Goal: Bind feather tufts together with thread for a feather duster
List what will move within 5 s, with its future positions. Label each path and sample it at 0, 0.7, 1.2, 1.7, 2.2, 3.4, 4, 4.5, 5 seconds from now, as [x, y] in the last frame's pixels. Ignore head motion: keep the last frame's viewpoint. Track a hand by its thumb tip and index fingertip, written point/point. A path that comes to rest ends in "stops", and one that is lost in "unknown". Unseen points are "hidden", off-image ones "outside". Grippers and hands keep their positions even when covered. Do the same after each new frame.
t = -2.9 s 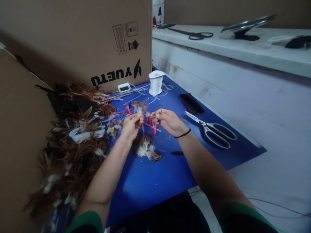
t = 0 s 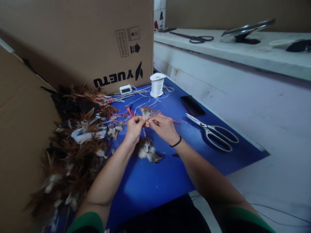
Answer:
small brown feather tuft with pink thread: [147, 114] [163, 132] [151, 120] [154, 117] [152, 115] [152, 114] [157, 129] [150, 114] [154, 114]
left hand: [149, 117]/[147, 121] [158, 131]/[157, 136] [146, 124]/[148, 128] [149, 121]/[148, 124] [146, 122]/[149, 122] [148, 119]/[147, 122] [151, 130]/[152, 134] [146, 119]/[146, 120] [148, 122]/[151, 121]

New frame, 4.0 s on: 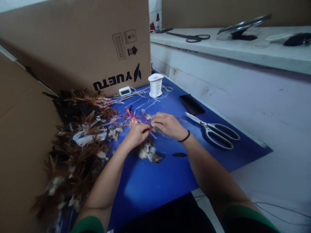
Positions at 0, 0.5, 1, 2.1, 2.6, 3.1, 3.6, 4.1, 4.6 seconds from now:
small brown feather tuft with pink thread: [156, 129] [149, 114] [152, 114] [148, 117] [148, 121] [148, 134] [147, 137] stops
left hand: [150, 130]/[151, 134] [145, 120]/[145, 121] [146, 123]/[150, 121] [149, 123]/[148, 124] [149, 122]/[146, 124] [154, 126]/[147, 125] [155, 128]/[149, 127] [160, 132]/[152, 131] [152, 126]/[147, 126]
right hand: [153, 123]/[151, 126] [146, 122]/[145, 122] [148, 119]/[149, 122] [148, 123]/[153, 126] [150, 124]/[151, 125] [156, 124]/[152, 126] [157, 123]/[154, 124] [154, 124]/[150, 128] [156, 124]/[152, 127]

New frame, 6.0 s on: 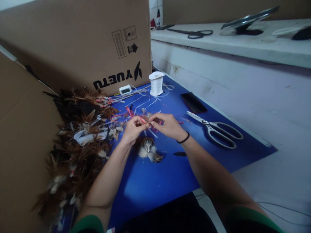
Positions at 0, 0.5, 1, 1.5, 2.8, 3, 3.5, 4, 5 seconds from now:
small brown feather tuft with pink thread: [146, 126] [149, 127] [148, 129] [151, 129] [154, 130] [153, 130] [153, 129] [154, 128] [147, 130]
left hand: [151, 125]/[144, 124] [149, 123]/[143, 122] [148, 123]/[143, 122] [149, 123]/[141, 121] [149, 124]/[141, 120] [149, 123]/[141, 121] [148, 122]/[139, 120] [147, 121]/[137, 120] [148, 124]/[146, 127]
right hand: [153, 123]/[149, 123] [151, 123]/[150, 123] [150, 123]/[150, 123] [149, 124]/[151, 124] [150, 124]/[151, 125] [151, 123]/[152, 125] [152, 123]/[152, 125] [154, 122]/[154, 123] [156, 116]/[154, 118]

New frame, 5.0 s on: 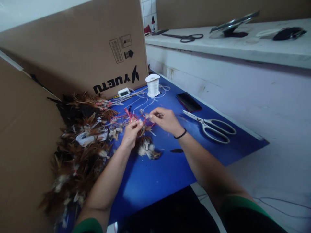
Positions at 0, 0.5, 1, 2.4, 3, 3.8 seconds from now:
small brown feather tuft with pink thread: [144, 129] [130, 146] [133, 148] [131, 148] [132, 148] [123, 149]
large silver-handled scissors: [209, 125] [203, 124] [208, 131] [154, 171] [155, 168] [193, 141]
left hand: [145, 124]/[143, 127] [131, 142]/[131, 140] [130, 152]/[130, 153] [128, 158]/[129, 160] [129, 158]/[132, 156] [118, 146]/[117, 148]
right hand: [152, 116]/[151, 117] [208, 127]/[204, 125] [216, 138]/[216, 129] [151, 181]/[152, 172] [152, 175]/[158, 173] [194, 146]/[198, 138]

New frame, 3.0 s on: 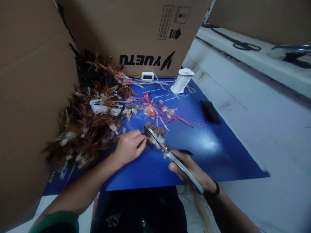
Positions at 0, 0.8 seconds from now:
small brown feather tuft with pink thread: [149, 131] [138, 129]
large silver-handled scissors: [173, 158] [206, 148]
left hand: [145, 139]/[146, 139] [135, 125]/[132, 126]
right hand: [168, 163]/[169, 163] [204, 151]/[209, 146]

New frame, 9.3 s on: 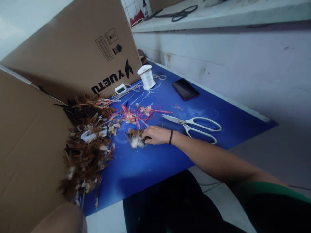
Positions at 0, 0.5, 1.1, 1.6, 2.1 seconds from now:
loose clump of white and brown feathers: [137, 138] [136, 138] [136, 133] [140, 132] [137, 130]
right hand: [146, 142]/[146, 142] [146, 141]/[146, 141] [145, 133]/[143, 134] [145, 130]/[146, 134] [143, 128]/[147, 132]

